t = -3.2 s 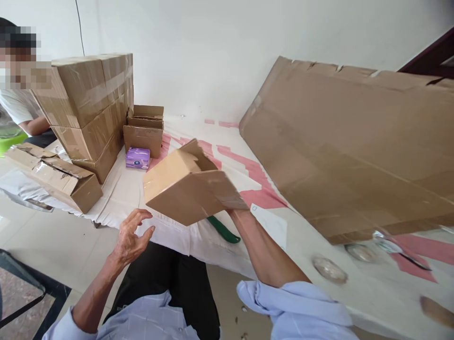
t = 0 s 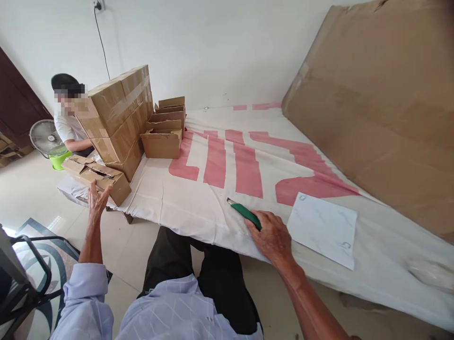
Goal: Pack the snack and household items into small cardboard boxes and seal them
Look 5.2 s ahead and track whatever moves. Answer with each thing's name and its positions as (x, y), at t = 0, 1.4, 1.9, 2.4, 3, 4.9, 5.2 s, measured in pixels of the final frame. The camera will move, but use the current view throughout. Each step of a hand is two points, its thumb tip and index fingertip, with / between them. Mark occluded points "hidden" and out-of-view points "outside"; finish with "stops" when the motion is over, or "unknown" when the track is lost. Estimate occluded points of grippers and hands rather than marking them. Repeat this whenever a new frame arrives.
small taped cardboard box with packet inside: (105, 182) (161, 192) (190, 203) (190, 204) (190, 203) (183, 196) (186, 199)
left hand: (112, 185)/(97, 179) (145, 197)/(135, 179) (168, 207)/(166, 184) unknown
right hand: (247, 219)/(247, 213) (196, 193)/(193, 185) (221, 194)/(214, 183) (213, 185)/(214, 191) (214, 172)/(228, 184) outside outside/(442, 257)

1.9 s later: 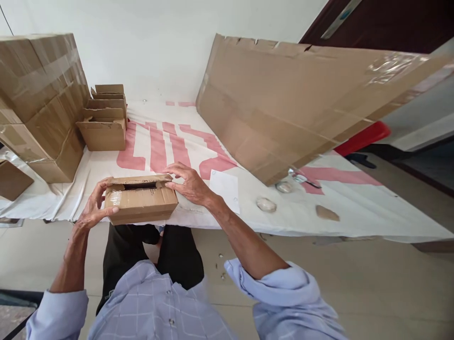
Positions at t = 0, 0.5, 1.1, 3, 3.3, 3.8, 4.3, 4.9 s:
small taped cardboard box with packet inside: (141, 198) (141, 199) (141, 198) (134, 192) (137, 194) (140, 197) (143, 198) (150, 199)
right hand: (165, 183)/(159, 175) (159, 177)/(160, 182) (158, 165)/(170, 174) (276, 187)/(274, 191) (270, 193)/(266, 197) (263, 200)/(261, 205) (257, 212)/(254, 211) (244, 191)/(237, 186)

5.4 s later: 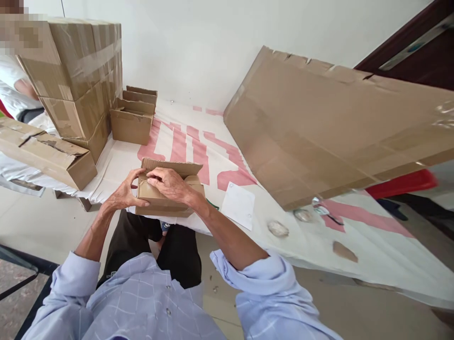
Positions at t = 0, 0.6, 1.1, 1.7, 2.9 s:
small taped cardboard box with packet inside: (170, 189) (171, 189) (172, 188) (172, 188) (164, 178)
left hand: (149, 205)/(148, 170) (150, 204)/(149, 171) (149, 202)/(149, 171) (148, 199)/(148, 170) (156, 190)/(148, 160)
right hand: (148, 179)/(144, 182) (152, 180)/(148, 187) (151, 189)/(145, 194) (149, 200)/(147, 206) (290, 218)/(293, 220)

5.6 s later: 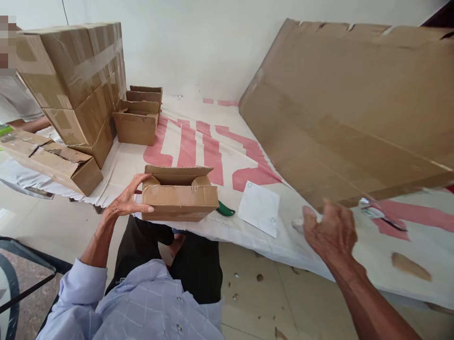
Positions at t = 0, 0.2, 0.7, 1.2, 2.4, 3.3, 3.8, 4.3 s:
small taped cardboard box with packet inside: (179, 195) (180, 194) (177, 194) (178, 196) (186, 192) (196, 186) (196, 188) (175, 190)
small white sticker label: hidden hidden hidden hidden (171, 201) (185, 195) (182, 195) (212, 206)
left hand: (155, 211)/(154, 176) (156, 203)/(156, 178) (149, 180)/(154, 176) (154, 215)/(153, 169) (184, 221)/(169, 181) (193, 220)/(180, 178) (193, 218)/(180, 179) (145, 204)/(142, 181)

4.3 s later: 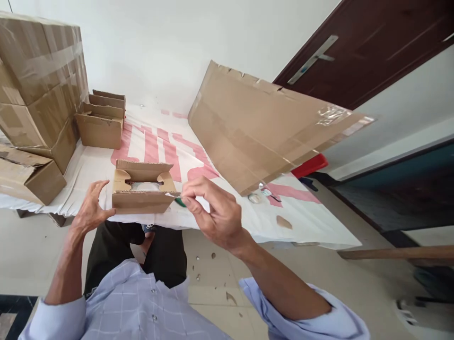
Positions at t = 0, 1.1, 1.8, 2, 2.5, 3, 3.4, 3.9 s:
small white sticker label: (172, 195) (187, 229) (177, 240) (175, 235) (177, 233) (176, 228) (178, 225) (181, 226)
left hand: (116, 206)/(112, 184) (134, 204)/(117, 168) (181, 229)/(166, 241) (178, 225)/(166, 237) (183, 231)/(172, 235) (172, 228)/(175, 236) (177, 232)/(183, 239) (177, 233)/(184, 239)
right hand: (182, 197)/(181, 205) (199, 239)/(190, 246) (192, 252)/(180, 255) (200, 244)/(189, 232) (180, 230)/(179, 241) (181, 230)/(183, 238) (182, 227)/(179, 234) (185, 229)/(181, 240)

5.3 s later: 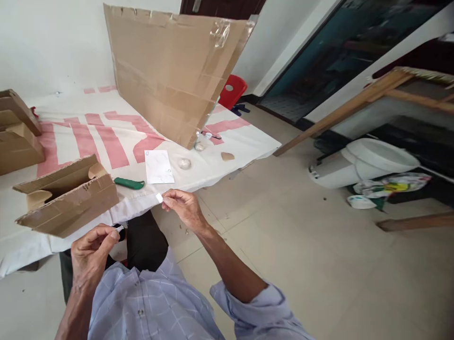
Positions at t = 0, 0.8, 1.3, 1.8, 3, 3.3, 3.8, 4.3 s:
small white sticker label: (160, 197) (168, 162) (156, 163) (153, 165) (151, 162) stops
small white sticker label: (118, 229) hidden hidden hidden hidden (159, 177) (159, 176) (158, 164)
left hand: (116, 231)/(117, 237) (168, 201)/(170, 203) (167, 200)/(169, 202) (168, 202)/(171, 203) (166, 190)/(167, 193) (157, 176)/(158, 181) (159, 178)/(159, 179) (165, 199)/(168, 192)
right hand: (161, 198)/(162, 204) (169, 164)/(170, 167) (158, 163)/(158, 166) (156, 166)/(155, 169) (160, 161)/(158, 164) (161, 172)/(160, 176) (159, 173)/(160, 179) (159, 161)/(161, 164)

